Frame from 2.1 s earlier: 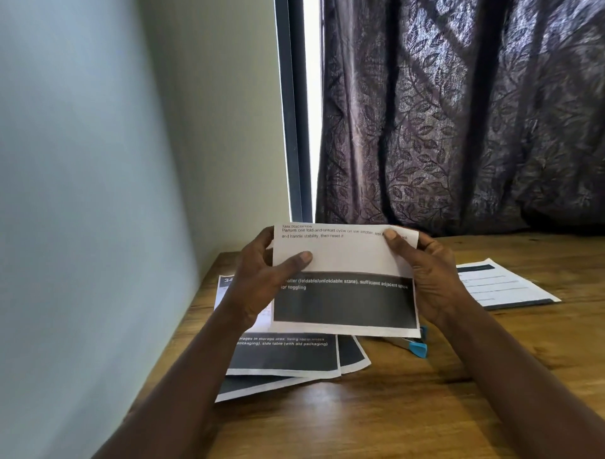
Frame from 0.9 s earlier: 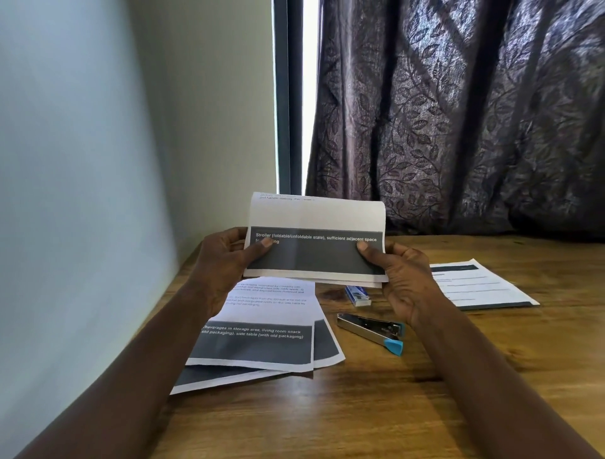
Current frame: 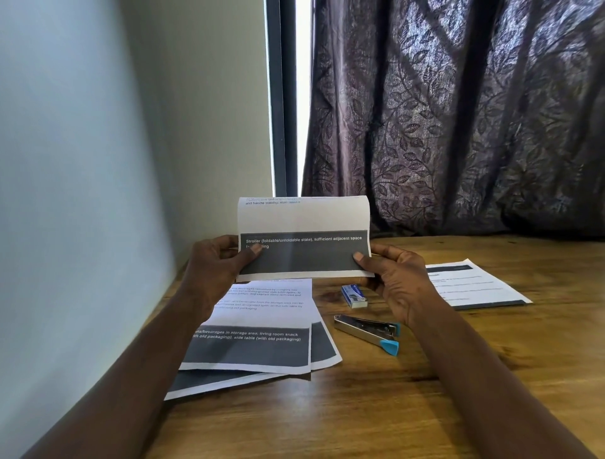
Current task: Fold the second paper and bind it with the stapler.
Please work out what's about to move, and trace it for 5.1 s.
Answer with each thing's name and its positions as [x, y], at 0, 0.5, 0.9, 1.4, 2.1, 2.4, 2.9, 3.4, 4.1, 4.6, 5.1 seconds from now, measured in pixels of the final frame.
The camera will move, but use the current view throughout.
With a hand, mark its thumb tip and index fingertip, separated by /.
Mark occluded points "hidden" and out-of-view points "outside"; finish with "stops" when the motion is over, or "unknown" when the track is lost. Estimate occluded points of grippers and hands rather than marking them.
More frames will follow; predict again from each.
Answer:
printed sheet numbered 2713: [303, 238] [304, 239] [280, 253] [284, 257] [273, 275] [274, 279] [276, 293] [278, 295] [278, 291] [283, 293] [275, 291]
left hand: [258, 247]/[257, 243] [256, 248]/[257, 243] [228, 259]/[232, 252] [237, 271]/[240, 271] [223, 292]/[213, 242] [226, 294]/[231, 265] [231, 310]/[238, 288] [245, 314]/[263, 276] [277, 291]/[270, 268] [281, 291]/[271, 268] [284, 287]/[234, 270]
right hand: [352, 255]/[358, 250] [351, 259]/[358, 251] [327, 278]/[329, 256] [334, 281]/[333, 261] [319, 289]/[330, 228] [324, 295]/[307, 269] [326, 303]/[306, 293] [325, 305]/[312, 298] [275, 299]/[271, 279] [293, 287]/[299, 271] [293, 283]/[318, 274]

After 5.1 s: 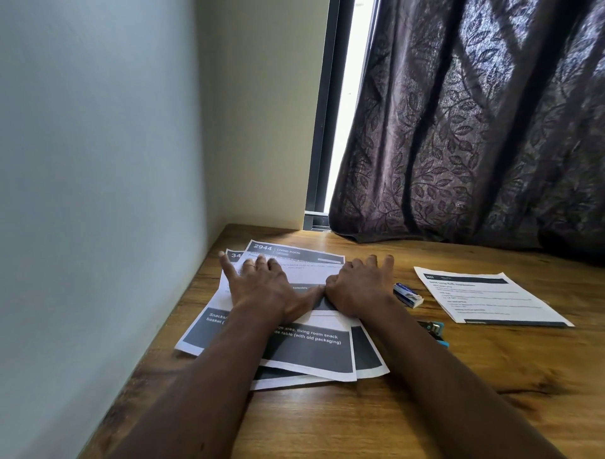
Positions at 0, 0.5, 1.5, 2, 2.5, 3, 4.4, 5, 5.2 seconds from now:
printed sheet numbered 2713: [308, 282] [300, 286] [368, 241] [365, 319] [395, 350] [470, 378] [455, 360] stops
metal stapler with blue tip: [430, 331] [430, 331] [430, 331] [430, 331] hidden hidden [365, 294] [380, 287] [387, 294]
left hand: [324, 279]/[267, 255] [268, 261]/[270, 249] [297, 214]/[306, 216] [300, 239]/[308, 247] [328, 263]/[334, 275] [395, 299]/[395, 301] [342, 286]/[347, 284] [363, 292]/[371, 278] [370, 300]/[377, 285]
right hand: [328, 276]/[351, 270] [335, 272]/[350, 268] [408, 230]/[403, 241] [430, 252]/[405, 250] [412, 279]/[401, 273] [433, 291]/[413, 285] [412, 291]/[416, 297] [411, 297]/[415, 297] [411, 298]/[414, 297]

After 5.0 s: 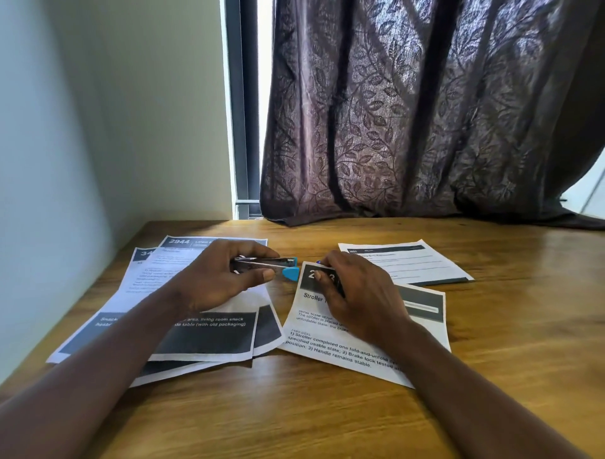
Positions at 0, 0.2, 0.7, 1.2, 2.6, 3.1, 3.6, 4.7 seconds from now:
printed sheet numbered 2713: [359, 331] [358, 330] [357, 332] [357, 333] [355, 336] [352, 334] [353, 333] [415, 251]
metal stapler with blue tip: [267, 267] [272, 273] [279, 278] [277, 276] [279, 282] [255, 258] [270, 280] [260, 283]
left hand: [271, 274]/[279, 259] [277, 282]/[285, 265] [284, 286]/[291, 270] [283, 283]/[291, 269] [283, 290]/[293, 274] [263, 266]/[259, 254] [281, 269]/[269, 260] [384, 248]/[369, 208]
right hand: [318, 273]/[323, 273] [316, 274]/[321, 273] [315, 275]/[318, 275] [313, 274]/[315, 276] [297, 301]/[306, 283] [312, 279]/[314, 280] [314, 273]/[317, 277] [470, 246]/[472, 237]

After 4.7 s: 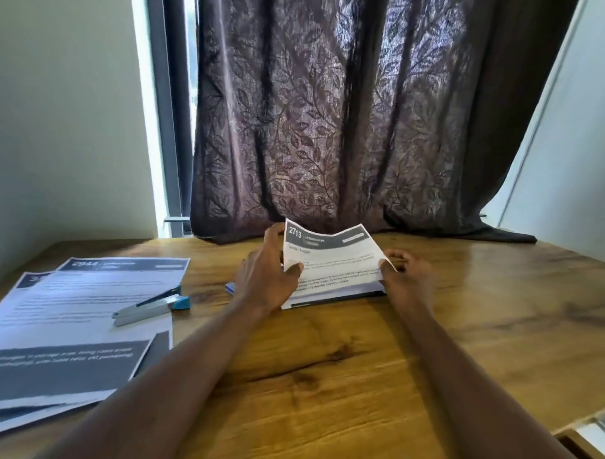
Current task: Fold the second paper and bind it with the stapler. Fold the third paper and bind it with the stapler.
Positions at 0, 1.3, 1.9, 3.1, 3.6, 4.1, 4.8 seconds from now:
printed sheet numbered 2713: [333, 267] [320, 283] [285, 282] stops
printed sheet numbered 2944: [80, 312] [80, 312] [80, 312] [80, 312] [80, 312] [58, 317] [108, 268]
metal stapler with blue tip: [151, 307] [151, 307] [151, 307] [193, 291] hidden hidden hidden
left hand: [301, 265]/[285, 225] [314, 300]/[308, 283] [153, 299]/[153, 273] [110, 296]/[53, 281] [112, 293]/[56, 279] [30, 263]/[4, 243] [58, 236]/[54, 224]
right hand: [384, 260]/[386, 251] [356, 278]/[367, 261] [238, 306]/[231, 281] [184, 285]/[216, 278] [131, 309]/[159, 288] [126, 324]/[157, 298] [188, 254]/[213, 217]

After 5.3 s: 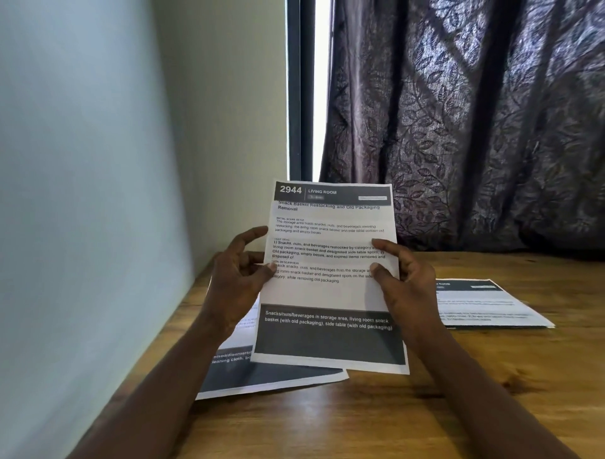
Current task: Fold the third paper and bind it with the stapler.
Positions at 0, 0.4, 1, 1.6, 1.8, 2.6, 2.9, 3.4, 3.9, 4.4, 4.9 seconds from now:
printed sheet numbered 2944: [331, 274] [333, 280] [332, 304] [350, 253] [351, 251] [333, 273] [332, 283] [330, 311] [326, 323] [328, 327] [325, 328]
left hand: [274, 266]/[266, 231] [270, 259]/[268, 229] [279, 266]/[281, 254] [279, 255]/[283, 248] [270, 266]/[287, 269] [281, 269]/[253, 236] [285, 268]/[271, 248] [284, 293]/[281, 256] [289, 289]/[291, 259] [288, 282]/[290, 270] [286, 284]/[294, 274]
right hand: [372, 267]/[372, 243] [377, 263]/[381, 244] [369, 276]/[372, 254] [411, 240]/[394, 250] [429, 236]/[383, 244] [372, 267]/[378, 242] [372, 279]/[374, 266] [366, 283]/[368, 253] [364, 288]/[365, 274] [367, 282]/[364, 275] [365, 283]/[363, 279]

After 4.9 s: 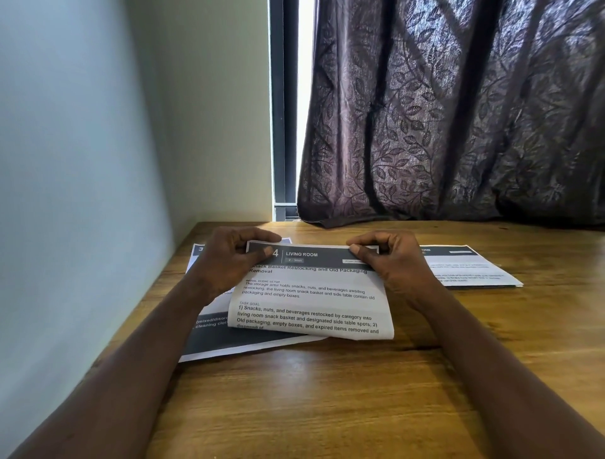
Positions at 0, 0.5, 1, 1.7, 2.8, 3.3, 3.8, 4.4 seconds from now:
printed sheet numbered 2944: [312, 291] [284, 299] [285, 308] [286, 310] [289, 309] [288, 309] [284, 307] [294, 305]
left hand: [272, 250]/[279, 239] [249, 268]/[261, 262] [258, 275]/[267, 272] [302, 307]/[275, 282] [329, 329]/[292, 296] [356, 340]/[294, 324] [363, 347]/[291, 296] [318, 263]/[277, 228]
right hand: [351, 247]/[349, 244] [323, 262]/[319, 260] [323, 274]/[317, 272] [328, 276]/[318, 274] [331, 277]/[321, 272] [330, 279]/[321, 271] [327, 278]/[320, 271] [332, 269]/[324, 260]

